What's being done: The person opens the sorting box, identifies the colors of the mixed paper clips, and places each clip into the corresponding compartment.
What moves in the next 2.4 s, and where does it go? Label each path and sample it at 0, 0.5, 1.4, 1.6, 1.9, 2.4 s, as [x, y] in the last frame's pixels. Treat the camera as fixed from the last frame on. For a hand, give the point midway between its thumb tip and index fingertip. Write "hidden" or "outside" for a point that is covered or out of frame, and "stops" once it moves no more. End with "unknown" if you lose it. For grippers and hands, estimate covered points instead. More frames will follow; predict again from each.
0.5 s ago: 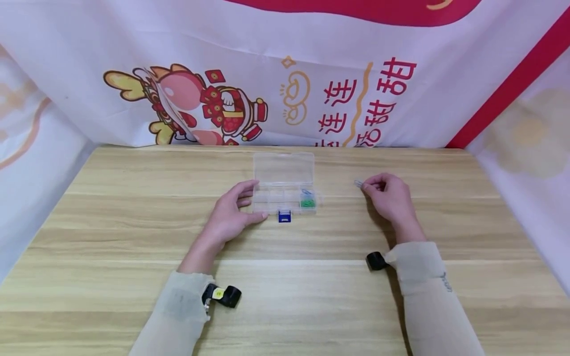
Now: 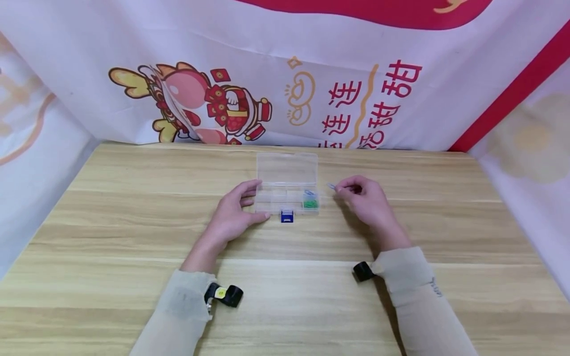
blue paper clip: [331, 186] [315, 190] [312, 191] hidden hidden hidden
right hand: [334, 188] [318, 190] stops

